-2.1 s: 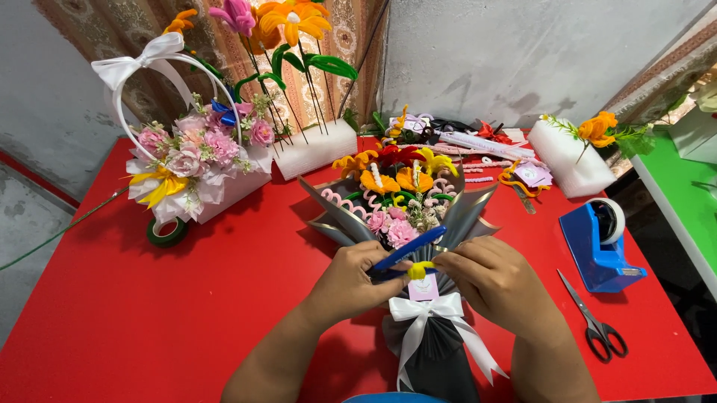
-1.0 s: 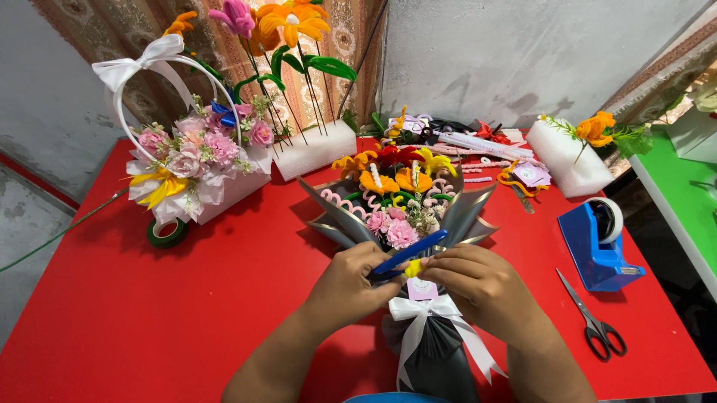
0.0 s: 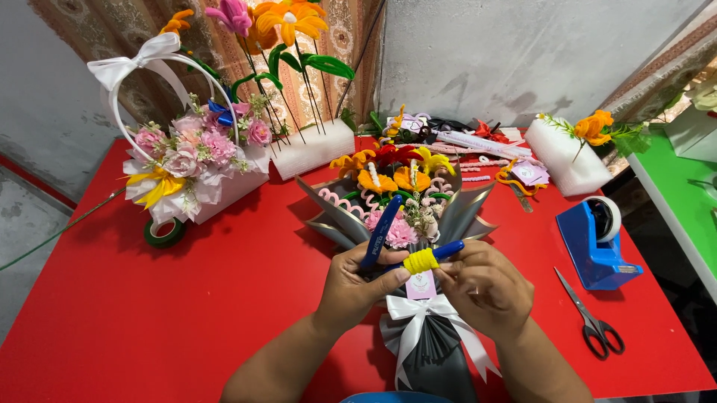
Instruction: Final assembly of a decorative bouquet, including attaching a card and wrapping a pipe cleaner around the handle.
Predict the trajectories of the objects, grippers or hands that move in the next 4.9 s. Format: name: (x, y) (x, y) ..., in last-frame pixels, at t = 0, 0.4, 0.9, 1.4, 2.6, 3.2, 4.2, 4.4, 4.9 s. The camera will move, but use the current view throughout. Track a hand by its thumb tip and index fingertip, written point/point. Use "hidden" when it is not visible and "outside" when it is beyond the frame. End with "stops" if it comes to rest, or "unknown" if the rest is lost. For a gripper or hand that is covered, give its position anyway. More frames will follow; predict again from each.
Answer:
blue-handled cutting pliers: (379, 246) (378, 253) (400, 264) (398, 257) (357, 381) outside (208, 322) (213, 320) (218, 321)
yellow coiled pipe cleaner: (420, 262) (421, 270) (431, 294) (430, 288) (394, 366) (422, 369) (415, 307) (459, 321) (502, 259)
gray-wrapped flower bouquet: (412, 235) (412, 235) (412, 235) (412, 235) (412, 235) (412, 235) (419, 245) (441, 252) (445, 254)
left hand: (406, 275)/(407, 257) (406, 286)/(408, 264) (411, 291)/(423, 284) (406, 287)/(418, 280) (369, 382)/(368, 366) (349, 394)/(334, 391) (187, 331)/(209, 314) (187, 350)/(214, 316) (268, 281)/(267, 251)
right hand: (433, 280)/(457, 287) (438, 276)/(444, 235) (436, 307)/(442, 290) (438, 295)/(439, 280) outside/(408, 355) (425, 386)/(418, 361) (405, 331)/(408, 315) (451, 357)/(436, 320) (474, 249)/(501, 241)

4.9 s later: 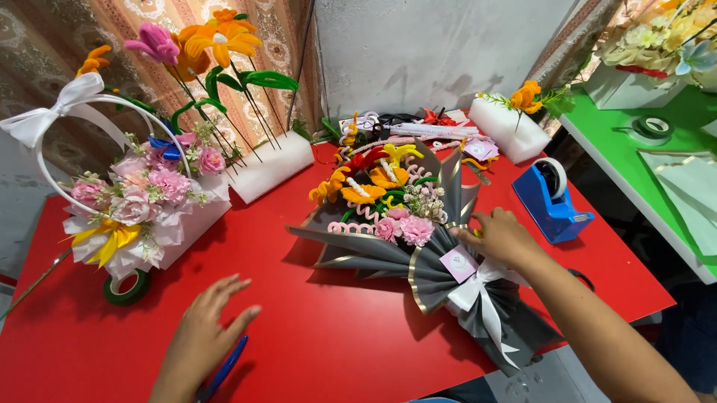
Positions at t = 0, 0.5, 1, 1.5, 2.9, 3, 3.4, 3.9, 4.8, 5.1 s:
yellow coiled pipe cleaner: (476, 233) (466, 230) (452, 240) (438, 244) hidden hidden hidden hidden (438, 185) (432, 180)
gray-wrapped flower bouquet: (423, 241) (427, 244) (418, 272) (411, 297) (406, 289) stops
bunch of curled multicolored pipe cleaners: (351, 134) (351, 134) (351, 134) (351, 134) (273, 203) (278, 208) (270, 204) (269, 173) (318, 77) (418, 123)
left hand: (256, 310)/(248, 280) (333, 260)/(329, 257) (332, 334)/(334, 335) (330, 395)/(322, 390) (271, 229)/(270, 205) (267, 234)/(275, 206) (252, 212)/(263, 197) (251, 166)/(261, 158) (349, 91)/(323, 80) (425, 153)/(407, 140)
right hand: (450, 230)/(472, 217) (441, 233)/(455, 230) (430, 255)/(454, 249) (420, 264)/(426, 245) (373, 261)/(362, 235) (378, 261)/(362, 239) (391, 259)/(376, 244) (392, 259)/(378, 243) (412, 157)/(418, 144) (403, 140)/(403, 139)

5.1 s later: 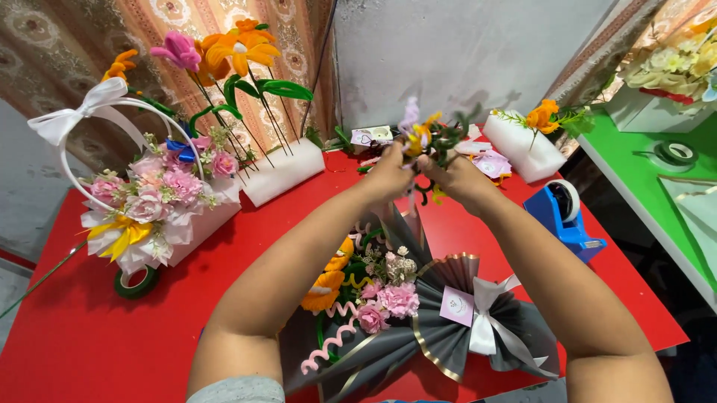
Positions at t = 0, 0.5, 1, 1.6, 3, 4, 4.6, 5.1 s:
yellow coiled pipe cleaner: (437, 195) hidden hidden hidden (440, 109) (390, 380) (369, 371) (362, 359)
bunch of curled multicolored pipe cleaners: (426, 137) (441, 120) (419, 130) (421, 137) stops
left hand: (432, 166)/(415, 152) (384, 190)/(362, 140) (238, 312)/(232, 289) (216, 342)/(211, 330) (248, 320)/(249, 303) (372, 389)/(372, 371) (346, 387)/(345, 376) (323, 377)/(322, 369)
right hand: (410, 153)/(410, 151) (422, 135)/(435, 114) (441, 139)/(436, 104) (403, 211)/(401, 214) (417, 107)/(419, 105) (408, 395)/(400, 380) (390, 387)/(392, 373) (402, 372)/(408, 366)

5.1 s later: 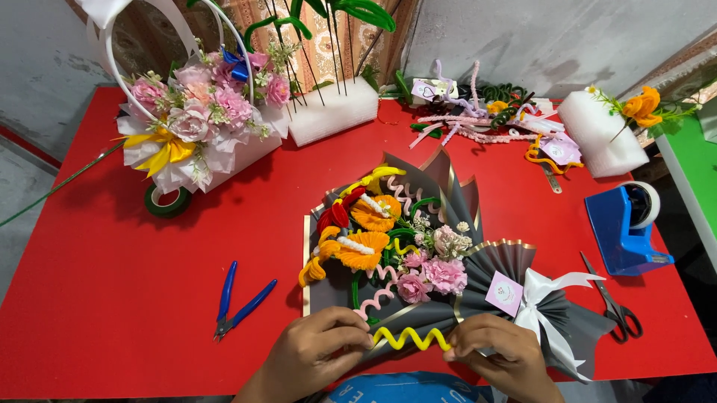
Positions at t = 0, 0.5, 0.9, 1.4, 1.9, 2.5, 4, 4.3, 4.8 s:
yellow coiled pipe cleaner: (410, 338) (399, 344) (383, 335) (472, 269) (470, 265) (466, 275) (478, 257) (478, 254) (484, 257)
yellow coiled pipe cleaner: (404, 247) (404, 247) (404, 247) (398, 243) (397, 242) (390, 280) (403, 230) (402, 229) (409, 223)
left hand: (369, 348)/(370, 341) (367, 344)/(372, 337) (380, 333)/(384, 326) (355, 277)/(357, 262) (359, 262)/(358, 255) (354, 259)/(358, 258) (343, 260)/(353, 256) stops
right hand: (448, 358)/(457, 355) (427, 371)/(431, 342) (398, 339)/(382, 323) (410, 256)/(397, 230) (402, 251)/(400, 239) (393, 284)/(391, 277) (404, 234)/(418, 237) (401, 234)/(416, 237) (416, 227)/(427, 230)

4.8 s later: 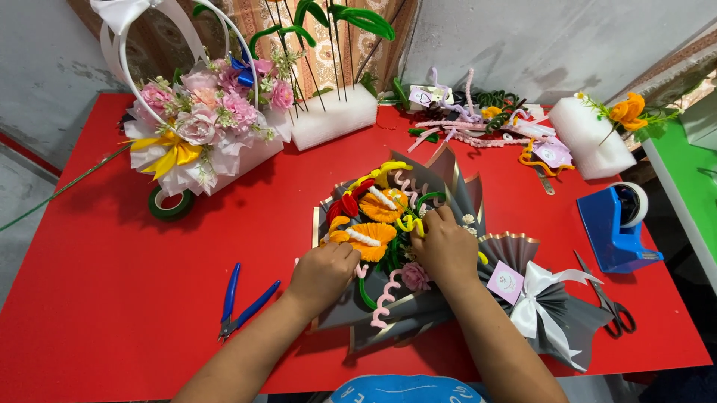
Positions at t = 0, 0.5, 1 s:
yellow coiled pipe cleaner: (483, 257) (436, 227) (439, 261)
yellow coiled pipe cleaner: (410, 225) (409, 221) (388, 258)
left hand: (349, 261)/(351, 259) (351, 263)/(352, 262) (365, 271)/(352, 240)
right hand: (417, 230)/(427, 232) (428, 213)/(434, 213) (411, 257)/(421, 239)

